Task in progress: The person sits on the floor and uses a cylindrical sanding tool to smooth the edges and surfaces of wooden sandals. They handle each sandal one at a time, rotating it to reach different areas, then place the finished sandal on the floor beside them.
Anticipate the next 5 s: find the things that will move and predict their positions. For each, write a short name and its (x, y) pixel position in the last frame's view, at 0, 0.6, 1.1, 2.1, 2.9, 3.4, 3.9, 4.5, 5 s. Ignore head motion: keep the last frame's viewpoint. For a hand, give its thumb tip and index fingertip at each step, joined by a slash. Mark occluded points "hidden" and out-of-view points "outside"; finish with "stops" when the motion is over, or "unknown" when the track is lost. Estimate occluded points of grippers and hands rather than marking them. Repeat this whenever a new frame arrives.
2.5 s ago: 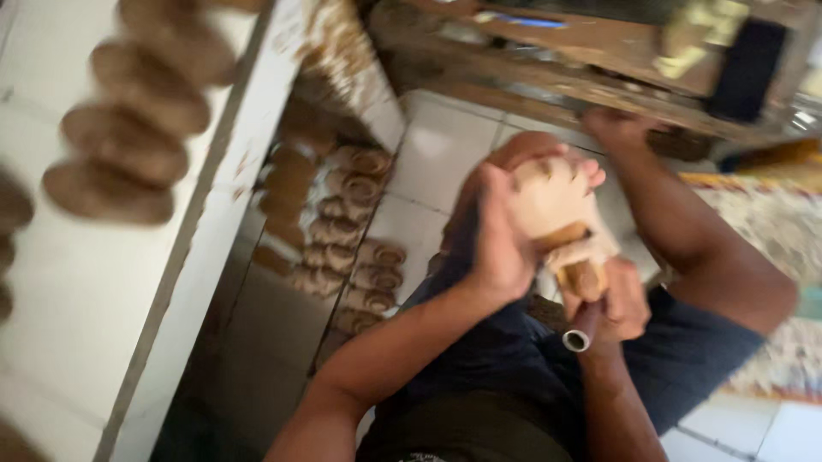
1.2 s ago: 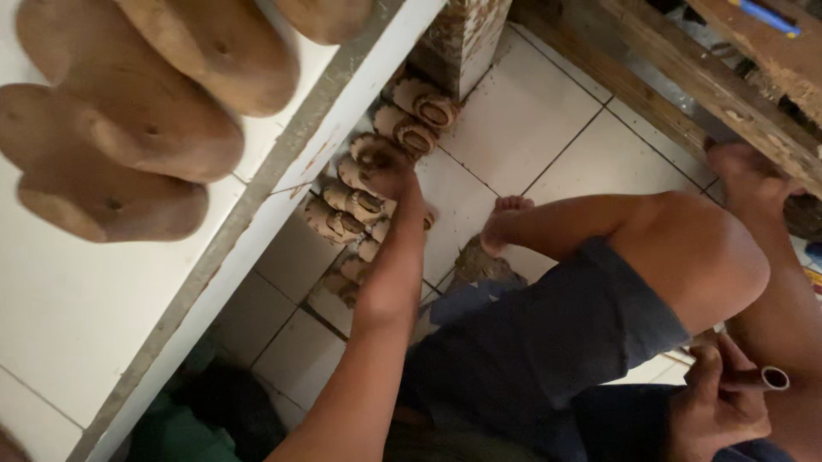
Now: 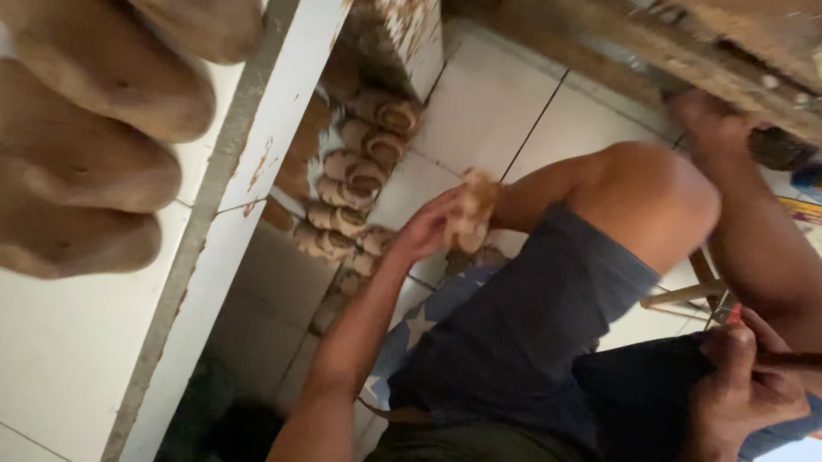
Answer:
maroon cylindrical tube tool: (783, 363) (689, 281) (675, 299) (625, 294) (664, 244) (665, 257) (654, 284) (731, 295) (648, 259)
beige strapped sandal on wooden last: (473, 212) (639, 253) (667, 264) (671, 268) (673, 271) (659, 262) (665, 263) (695, 280) (650, 291)
left hand: (455, 194)/(478, 186) (639, 186)/(668, 158) (701, 219)/(689, 180) (697, 226)/(682, 177) (692, 219)/(687, 188) (672, 212)/(671, 188) (675, 205)/(669, 188) (693, 264)/(702, 164) (625, 309)/(687, 233)
right hand: (741, 334)/(736, 317) (677, 312)/(699, 282) (680, 315)/(713, 297) (640, 320)/(663, 297) (670, 286)/(701, 265) (670, 290)/(700, 269) (657, 303)/(682, 280) (713, 323)/(702, 295) (660, 291)/(692, 269)

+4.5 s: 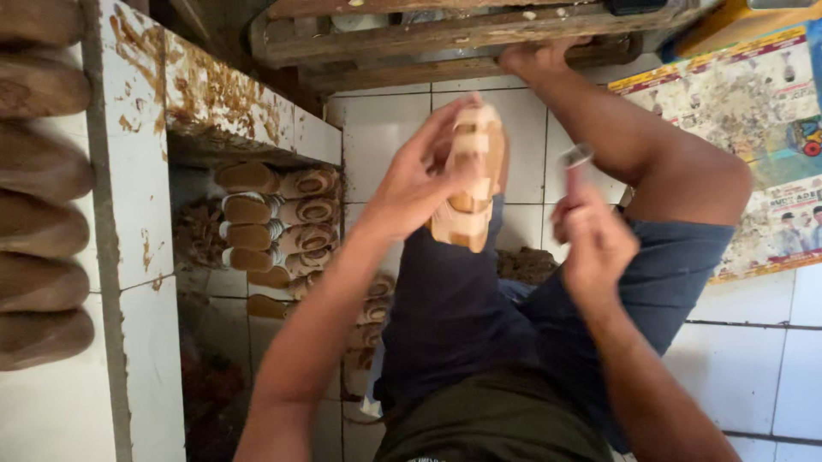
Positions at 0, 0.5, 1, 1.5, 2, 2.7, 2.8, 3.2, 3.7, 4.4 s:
maroon cylindrical tube tool: (579, 177) (485, 183) (519, 184) (542, 175) (545, 187) (546, 174) (523, 208) (514, 207) (522, 194) (516, 203)
beige strapped sandal on wooden last: (469, 177) (466, 202) (467, 200) (469, 184) (485, 172) (479, 178) (485, 182) (486, 189) (484, 199) (488, 202)
left hand: (480, 168)/(467, 99) (490, 229)/(499, 150) (487, 229)/(500, 158) (494, 228)/(507, 134) (496, 220)/(505, 146) (501, 218)/(513, 140) (498, 225)/(517, 150) (498, 217)/(515, 145) (498, 217)/(515, 159) (505, 218)/(522, 158)
right hand: (580, 205)/(563, 189) (515, 203)/(512, 172) (536, 194)/(531, 167) (554, 185)/(550, 152) (558, 191)/(562, 165) (553, 182)/(561, 156) (551, 205)/(551, 180) (549, 209)/(547, 180) (541, 206)/(538, 179) (545, 220)/(546, 192)

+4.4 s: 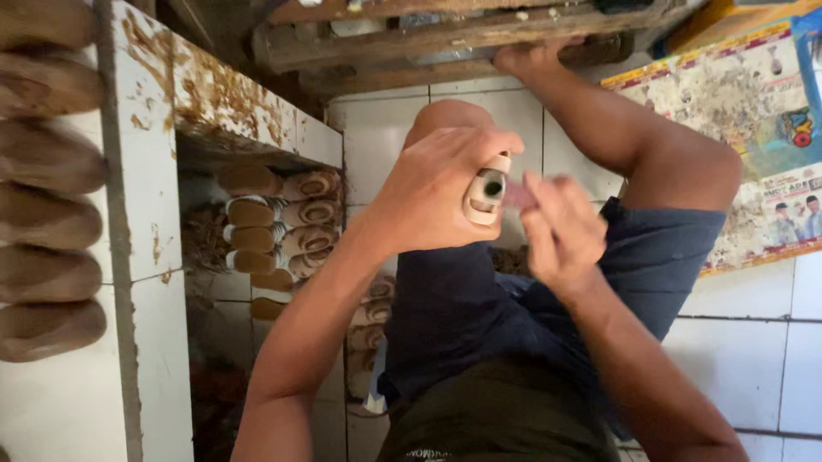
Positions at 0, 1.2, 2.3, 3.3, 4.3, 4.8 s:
maroon cylindrical tube tool: (512, 193) (511, 206) (508, 227) (483, 211) (509, 176) (514, 177)
beige strapped sandal on wooden last: (485, 191) (459, 171) (471, 178) (459, 151) (461, 166) (464, 165)
left hand: (502, 207)/(516, 146) (449, 138)/(470, 139) (456, 144)/(482, 148) (461, 123)/(430, 87) (466, 145)/(449, 107) (482, 151)/(456, 109)
right hand: (541, 209)/(541, 181) (528, 216)/(524, 188) (523, 231)/(522, 210) (512, 217)/(512, 192) (524, 188)/(515, 160) (531, 187)/(525, 160)

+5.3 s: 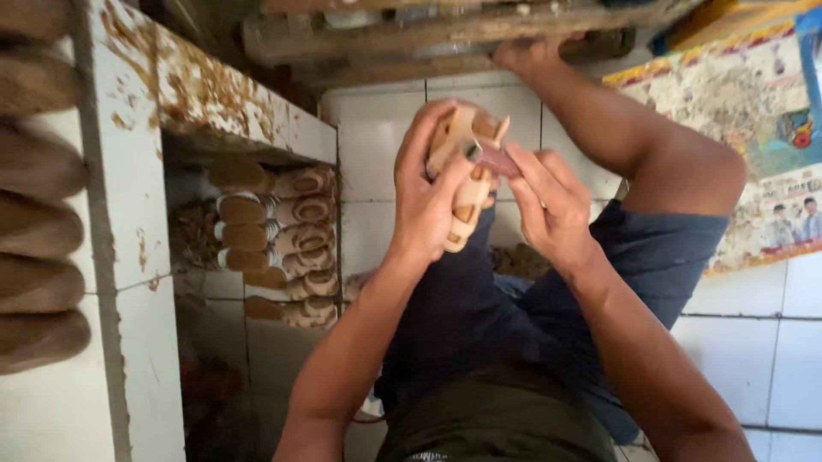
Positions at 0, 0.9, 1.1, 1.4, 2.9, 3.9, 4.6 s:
maroon cylindrical tube tool: (493, 159) (522, 160) (504, 155) (603, 155) (699, 170) (646, 178) (639, 193)
beige strapped sandal on wooden last: (466, 173) (465, 174) (470, 177) (488, 186) (296, 289) (301, 275) (301, 275)
beige strapped sandal on wooden last: (357, 287) (357, 287) (357, 287) (357, 287) (357, 287) (356, 289) (372, 214)
left hand: (475, 145)/(455, 103) (468, 148)/(458, 110) (474, 151)/(464, 107) (503, 180)/(485, 119) (305, 257)/(310, 250) (373, 275)/(365, 284) (364, 207)/(384, 180)
right hand: (526, 182)/(523, 153) (536, 171)/(533, 143) (529, 179)/(524, 150) (590, 190)/(584, 153) (651, 179)/(662, 169) (631, 202)/(635, 205) (602, 211)/(614, 188)

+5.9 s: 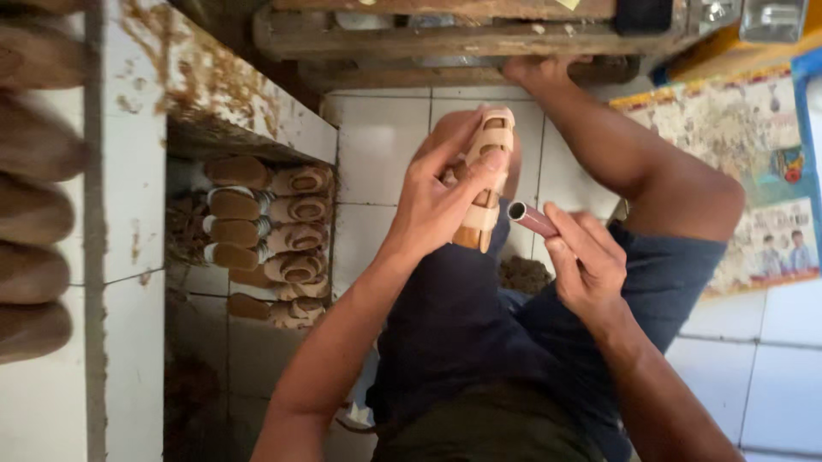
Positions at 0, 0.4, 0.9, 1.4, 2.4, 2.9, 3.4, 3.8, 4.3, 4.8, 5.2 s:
maroon cylindrical tube tool: (534, 221) (530, 220) (539, 182) (517, 166) (496, 200) (500, 174) (488, 180) (486, 181) (505, 180) (524, 165) (536, 175)
beige strapped sandal on wooden last: (482, 180) (486, 174) (483, 175) (490, 179) (473, 180) (458, 187) (466, 193) (466, 194) (460, 179) (475, 170) (478, 178)
left hand: (496, 155)/(483, 103) (500, 155)/(485, 105) (481, 141)/(481, 110) (491, 147)/(490, 117) (454, 133)/(474, 123) (475, 209)/(490, 129) (479, 213)/(500, 137) (481, 214)/(504, 144) (486, 208)/(495, 118) (496, 214)/(508, 126) (491, 220)/(507, 135)
right hand: (545, 231)/(542, 203) (541, 234)/(542, 203) (555, 209)/(557, 176) (541, 196)/(544, 164) (508, 209)/(509, 182) (521, 202)/(521, 166) (522, 201)/(518, 171) (515, 206)/(512, 175) (518, 193)/(512, 165) (541, 185)/(541, 153) (544, 191)/(546, 160)

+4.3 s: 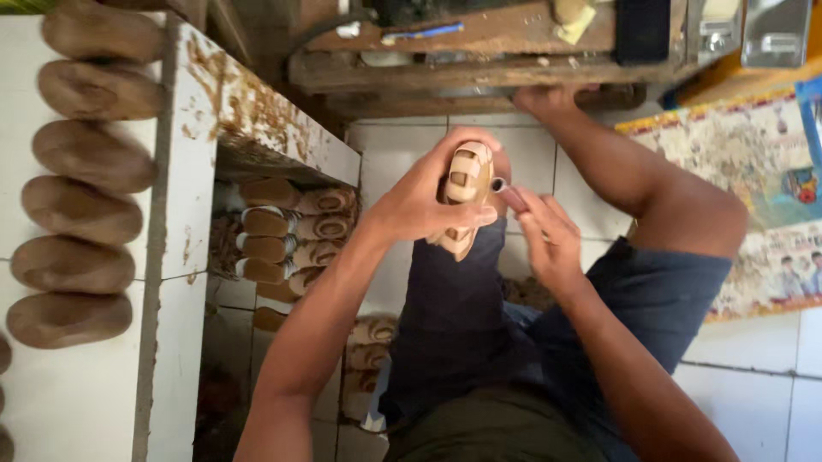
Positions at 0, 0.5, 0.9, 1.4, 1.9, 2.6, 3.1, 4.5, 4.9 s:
maroon cylindrical tube tool: (511, 196) (526, 182) (538, 190) (535, 212) (526, 216) (560, 163) (557, 181) (495, 227) (504, 230)
beige strapped sandal on wooden last: (465, 193) (477, 182) (480, 189) (493, 205) (496, 216) (551, 254) (479, 197) (466, 176) (469, 178)
left hand: (492, 221)/(498, 140) (500, 225)/(508, 146) (496, 231)/(507, 154) (509, 239)/(518, 166) (512, 235)/(523, 181) (585, 315)/(618, 234) (466, 168)/(488, 158) (469, 143)/(441, 112) (471, 152)/(446, 122)
right hand: (523, 208)/(517, 182) (543, 200)/(542, 170) (547, 206)/(546, 176) (547, 219)/(547, 192) (542, 225)/(541, 200) (536, 226)/(525, 214) (559, 212)/(563, 176) (520, 237)/(520, 214) (530, 238)/(527, 214)

